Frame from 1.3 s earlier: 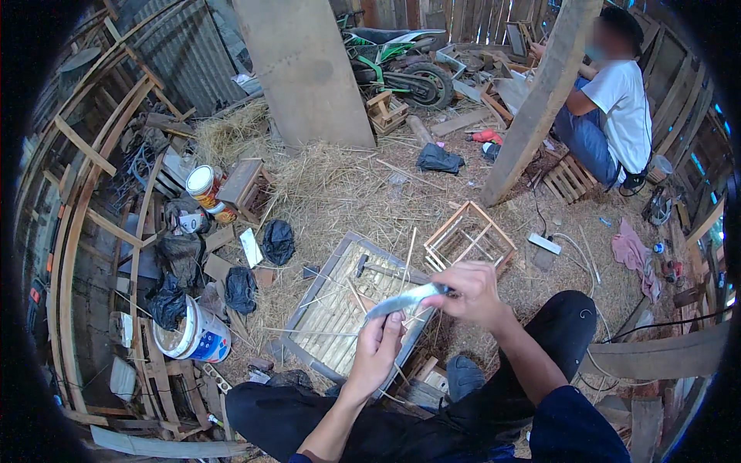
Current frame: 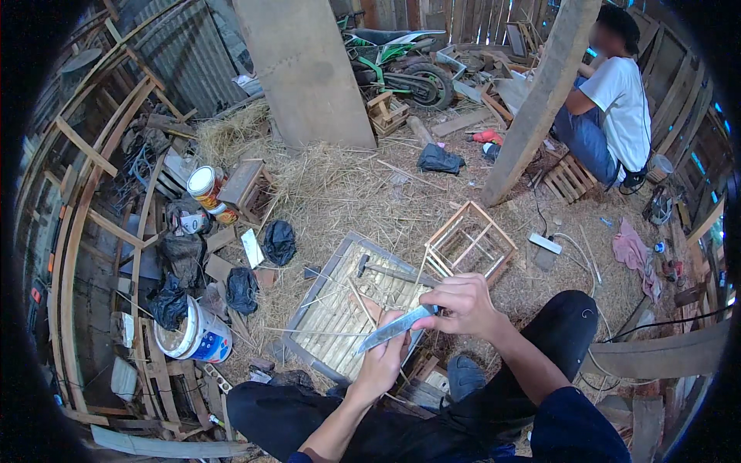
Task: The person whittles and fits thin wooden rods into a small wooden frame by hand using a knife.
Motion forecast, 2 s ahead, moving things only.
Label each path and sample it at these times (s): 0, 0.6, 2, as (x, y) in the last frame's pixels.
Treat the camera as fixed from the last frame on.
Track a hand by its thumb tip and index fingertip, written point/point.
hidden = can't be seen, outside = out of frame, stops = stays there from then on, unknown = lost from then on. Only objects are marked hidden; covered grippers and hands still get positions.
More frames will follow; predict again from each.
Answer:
knife with broad steel blade: (404, 324) (434, 273) (396, 289)
thin wooden rod: (404, 328) (401, 315) (394, 315)
left hand: (403, 323)/(409, 324) (398, 315)/(406, 323) (394, 295)/(403, 298)
right hand: (416, 328)/(423, 303) (437, 285)/(452, 267) (406, 300)/(417, 280)

